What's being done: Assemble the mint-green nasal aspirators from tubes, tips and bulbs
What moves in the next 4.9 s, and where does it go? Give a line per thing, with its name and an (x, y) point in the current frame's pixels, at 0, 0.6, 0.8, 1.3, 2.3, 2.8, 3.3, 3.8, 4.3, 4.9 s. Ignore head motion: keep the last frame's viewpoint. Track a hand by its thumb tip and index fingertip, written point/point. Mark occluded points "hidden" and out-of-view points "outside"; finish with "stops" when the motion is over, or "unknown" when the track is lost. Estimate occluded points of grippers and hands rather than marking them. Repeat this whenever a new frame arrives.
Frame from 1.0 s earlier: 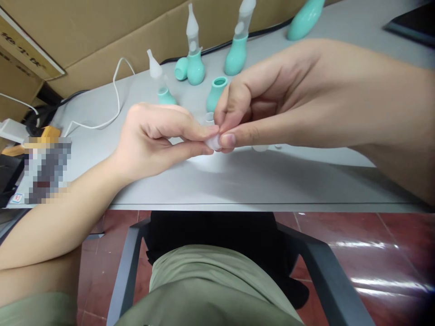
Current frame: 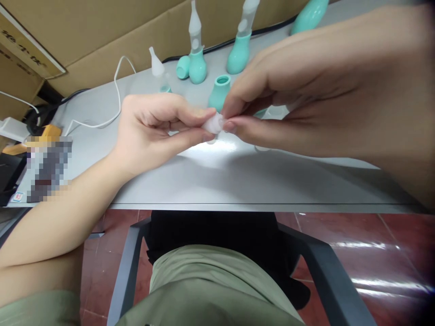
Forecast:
white silicone tip: (213, 124) (213, 127) (214, 132) (216, 140) (212, 135) (210, 144) stops
small white ring valve: hidden hidden hidden hidden (228, 130) (227, 124) (226, 116) (224, 105) (218, 111) (220, 115)
left hand: (224, 144)/(220, 124) (224, 139)/(216, 127) (217, 140)/(216, 139) (220, 157)/(218, 148) (211, 142)/(226, 135) (214, 152)/(221, 139) (205, 130)/(211, 132) (223, 113)/(209, 114) (223, 111)/(206, 115) (221, 120)/(210, 118)
right hand: (224, 108)/(222, 120) (217, 126)/(220, 125) (218, 129)/(220, 128) (215, 137)/(220, 137) (234, 98)/(235, 94) unknown

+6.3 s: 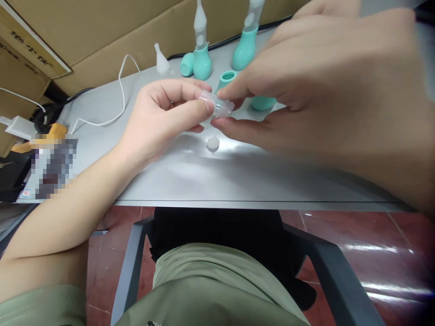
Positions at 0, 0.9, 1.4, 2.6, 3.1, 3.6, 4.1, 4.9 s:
clear plastic tube: (217, 104) (218, 105) (221, 105) (267, 31) (243, 60) (234, 77) (232, 89) (229, 91)
mint-green bulb: (226, 81) (226, 81) (226, 81) hidden (203, 114) (203, 108) (198, 114) (198, 113)
left hand: (204, 108)/(211, 109) (213, 102)/(211, 108) (211, 108)/(210, 110) unknown
right hand: (206, 106)/(221, 103) (205, 120)/(227, 116) (211, 114)/(225, 112) (251, 45)/(247, 45) (233, 63)/(234, 44) (224, 82)/(236, 65) (211, 102)/(245, 82) (206, 91)/(251, 84)

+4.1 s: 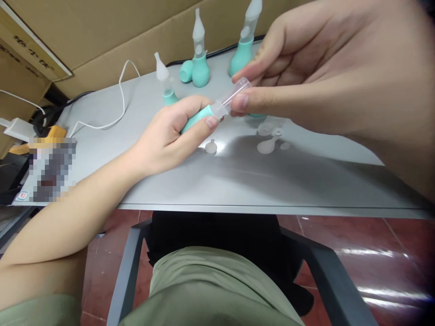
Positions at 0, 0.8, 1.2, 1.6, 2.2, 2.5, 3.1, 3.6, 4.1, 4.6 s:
white silicone tip: (211, 147) (211, 147) (211, 147) (211, 147) (211, 147) (211, 147) (214, 145) (236, 91) (232, 102) (231, 115)
clear plastic tube: (230, 98) (228, 100) (227, 98) (227, 103) (225, 103) (221, 93) (210, 102) (214, 106) (215, 114) (216, 121)
mint-green bulb: (198, 120) (198, 118) (198, 117) (197, 120) (196, 120) (187, 112) (181, 116) (185, 120) (185, 125) (188, 130)
left hand: (235, 113)/(214, 128) (233, 108)/(212, 130) (236, 108)/(207, 131) (220, 116)/(210, 128) (222, 116)/(213, 129) (229, 106)/(211, 107) (224, 107)/(202, 113) (229, 114)/(211, 118) (233, 119)/(213, 125) (233, 122)/(216, 136)
right hand: (210, 109)/(242, 90) (205, 99)/(248, 93) (204, 101)/(246, 97) (219, 104)/(237, 102) (206, 117)/(239, 102) (216, 101)/(234, 84) (218, 139)/(222, 148) (229, 86)/(226, 70) (226, 95)/(222, 91) (226, 113)/(232, 112)

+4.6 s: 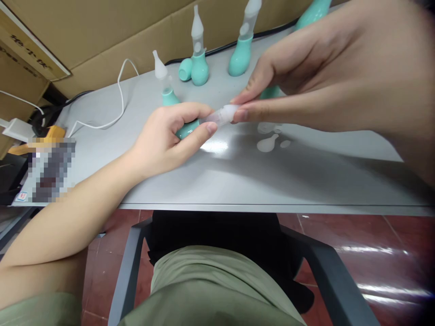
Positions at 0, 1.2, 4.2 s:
white silicone tip: (230, 112) (223, 103) (213, 42)
clear plastic tube: (215, 119) (207, 116) (213, 63)
mint-green bulb: (187, 129) (188, 128) (213, 86)
white silicone tip: (267, 144) (267, 144) (236, 105)
small translucent insert: (285, 144) (285, 144) (246, 102)
left hand: (232, 119)/(216, 134) (217, 128)/(216, 121) (239, 122)/(230, 98)
right hand: (225, 111)/(232, 110) (220, 94)/(211, 90) (236, 110)/(239, 85)

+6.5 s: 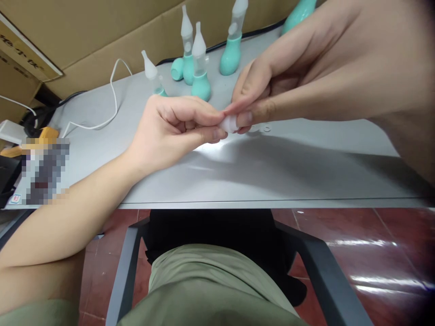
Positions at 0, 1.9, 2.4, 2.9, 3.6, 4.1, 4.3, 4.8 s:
white silicone tip: (229, 124) (230, 142) stops
clear plastic tube: (254, 129) (257, 124) (234, 120) (231, 108) (228, 107) (228, 104) (227, 104) (222, 101)
small white ring valve: (266, 129) hidden hidden (237, 101) (232, 101) (228, 101) (226, 102) (216, 98)
left hand: (237, 137)/(223, 127) (232, 122)/(259, 127) (231, 121)/(225, 120) (231, 116)/(220, 110) (229, 111)/(218, 111) (228, 115)/(214, 111) (230, 108)/(220, 111) (204, 99)/(214, 106)
right hand: (226, 122)/(227, 118) (258, 129)/(267, 116) (254, 112)/(254, 113) (229, 101)/(232, 99) (219, 90)/(235, 96) (225, 101)/(222, 98) (221, 101)/(220, 100) (212, 104)/(218, 96)

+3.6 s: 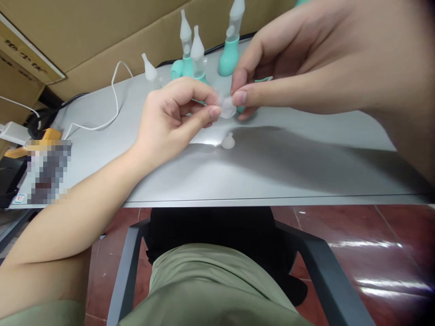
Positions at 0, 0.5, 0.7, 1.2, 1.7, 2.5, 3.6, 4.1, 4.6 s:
clear plastic tube: (226, 107) (226, 104) (225, 104) (220, 101) (219, 103) (222, 102) (264, 38) (247, 66) (227, 71)
mint-green bulb: (242, 108) (242, 108) (242, 108) (242, 108) (242, 108) (242, 108) (242, 108) (242, 108) (214, 116)
small white ring valve: (230, 101) (225, 102) (224, 102) (214, 98) hidden hidden hidden hidden hidden
left hand: (227, 111)/(216, 111) (226, 114)/(213, 111) (228, 108)/(218, 111) (203, 99)/(213, 106) (217, 97)/(212, 108) (218, 98)/(214, 108) (237, 100)/(213, 99) (228, 107)/(215, 102) (238, 107)/(223, 115)
right hand: (217, 90)/(233, 96) (223, 102)/(220, 98) (220, 102)/(218, 101) (211, 104)/(216, 97) (217, 109)/(224, 106) (217, 113)/(228, 101) (248, 75)/(258, 13) (239, 85)/(232, 58) (199, 104)/(231, 61)

